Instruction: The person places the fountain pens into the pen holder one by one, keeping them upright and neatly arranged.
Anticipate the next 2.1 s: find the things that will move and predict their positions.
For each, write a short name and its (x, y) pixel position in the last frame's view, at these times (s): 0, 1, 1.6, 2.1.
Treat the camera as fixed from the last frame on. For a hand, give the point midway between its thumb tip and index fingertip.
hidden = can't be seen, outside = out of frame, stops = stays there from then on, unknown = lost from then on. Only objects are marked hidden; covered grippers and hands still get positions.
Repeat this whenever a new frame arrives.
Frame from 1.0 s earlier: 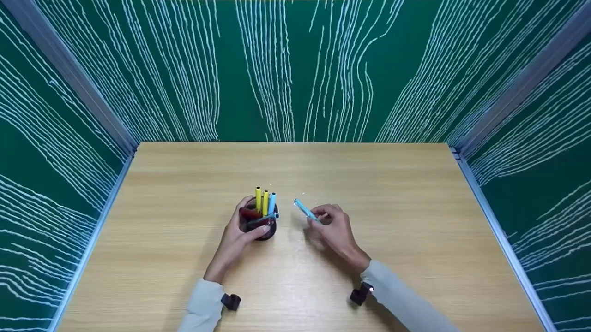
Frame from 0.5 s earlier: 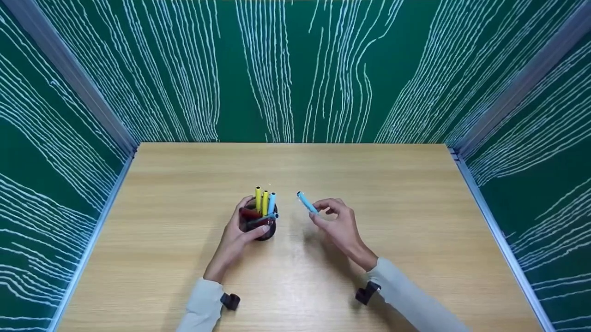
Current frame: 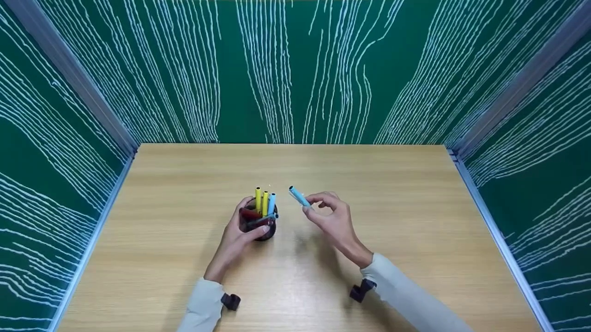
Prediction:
light blue fountain pen: (304, 201) (283, 194) (279, 192) (272, 206)
right hand: (315, 203) (293, 191) (290, 191) (286, 202)

